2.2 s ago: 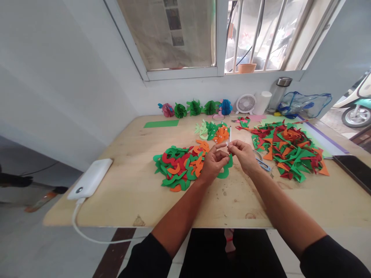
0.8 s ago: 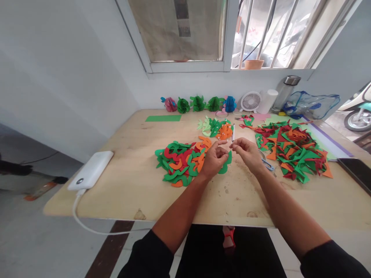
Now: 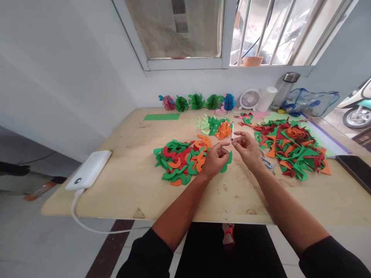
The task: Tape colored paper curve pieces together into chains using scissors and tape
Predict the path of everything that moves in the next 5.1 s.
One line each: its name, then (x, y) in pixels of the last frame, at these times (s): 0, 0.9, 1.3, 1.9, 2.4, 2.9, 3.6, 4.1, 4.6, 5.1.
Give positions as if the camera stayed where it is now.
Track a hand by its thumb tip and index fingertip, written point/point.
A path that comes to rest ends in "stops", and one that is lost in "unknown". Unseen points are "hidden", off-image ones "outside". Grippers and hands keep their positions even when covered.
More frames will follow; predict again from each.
left hand: (230, 156)/(230, 145) (223, 151)/(221, 139) stops
right hand: (233, 143)/(234, 134) (226, 148)/(227, 138) (226, 149)/(226, 138) (226, 149)/(225, 139) (227, 149)/(225, 140) (230, 146)/(228, 138) (228, 149)/(226, 139) stops

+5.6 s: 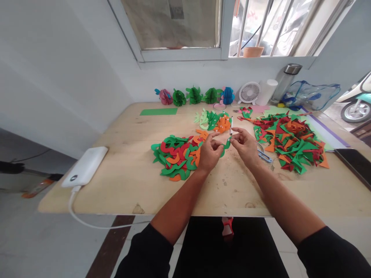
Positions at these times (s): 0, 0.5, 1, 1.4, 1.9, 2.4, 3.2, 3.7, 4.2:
right hand: (230, 140)/(232, 130) (236, 135)/(237, 130) (223, 147)/(223, 149) (225, 148)/(225, 151) (227, 149)/(226, 150) (228, 148)/(226, 150) (227, 148)/(226, 150) (227, 145)/(225, 147) (224, 145)/(228, 147)

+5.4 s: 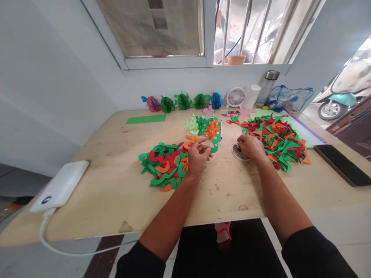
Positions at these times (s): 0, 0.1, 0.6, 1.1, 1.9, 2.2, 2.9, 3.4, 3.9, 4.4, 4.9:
left hand: (210, 149)/(207, 139) (210, 149)/(207, 139) (210, 149)/(207, 140) (210, 149)/(207, 140) (211, 149)/(208, 139) (211, 149)/(208, 139) (210, 149)/(207, 139) (213, 149)/(215, 146) (217, 149)/(218, 146) (216, 150)/(217, 150) (215, 149)/(215, 150)
right hand: (241, 143)/(237, 143) (240, 144)/(237, 142) (237, 145)/(236, 144) (238, 143)/(236, 144) (238, 142)/(236, 144) (237, 142)/(235, 144) (223, 142)/(227, 144) (219, 145)/(222, 147) (217, 145)/(221, 147) (216, 146)/(220, 148) (219, 142)/(222, 146)

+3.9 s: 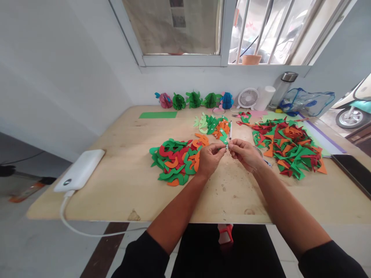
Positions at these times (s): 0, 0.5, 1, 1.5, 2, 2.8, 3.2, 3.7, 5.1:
left hand: (226, 150)/(227, 147) (225, 151)/(226, 150) (225, 150)/(225, 150) (226, 147)/(225, 148) (227, 148)/(224, 146) (218, 144)/(217, 144) (223, 148)/(217, 138) (221, 147)/(215, 138) (220, 148)/(216, 136)
right hand: (227, 145)/(231, 148) (227, 146)/(229, 149) (230, 143)/(232, 147) (230, 145)/(230, 142) (228, 145)/(232, 137) (231, 145)/(235, 137) (231, 145)/(234, 137) (229, 145)/(233, 138) (223, 148)/(224, 150)

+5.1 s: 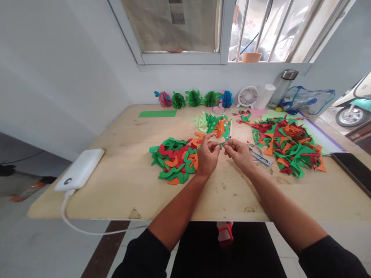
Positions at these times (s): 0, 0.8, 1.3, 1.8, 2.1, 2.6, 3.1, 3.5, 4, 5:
right hand: (223, 146)/(224, 148) (224, 147)/(224, 148) (223, 147)/(224, 149) (223, 147)/(224, 149) (223, 147)/(224, 149) (224, 147)/(224, 150) (224, 146)/(221, 148) (231, 140)/(230, 140) (231, 139)/(229, 147) (226, 144)/(228, 151)

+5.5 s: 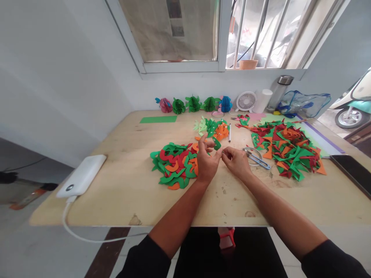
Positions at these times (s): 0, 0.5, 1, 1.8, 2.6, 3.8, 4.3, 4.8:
green paper curve chain: (216, 144) (213, 144) (216, 149) (223, 147) (225, 148) (224, 148) (223, 151) (223, 153)
left hand: (220, 150)/(208, 134) (219, 149)/(208, 135) (219, 147)/(207, 134) (227, 153)/(219, 136) (227, 153)/(221, 138) (226, 151)/(219, 136) stops
right hand: (222, 155)/(224, 160) (221, 156)/(222, 161) (221, 152)/(219, 157) (226, 147)/(225, 149) (226, 146)/(225, 150) (226, 147)/(225, 151) (226, 148)/(225, 151) (226, 150)/(226, 152)

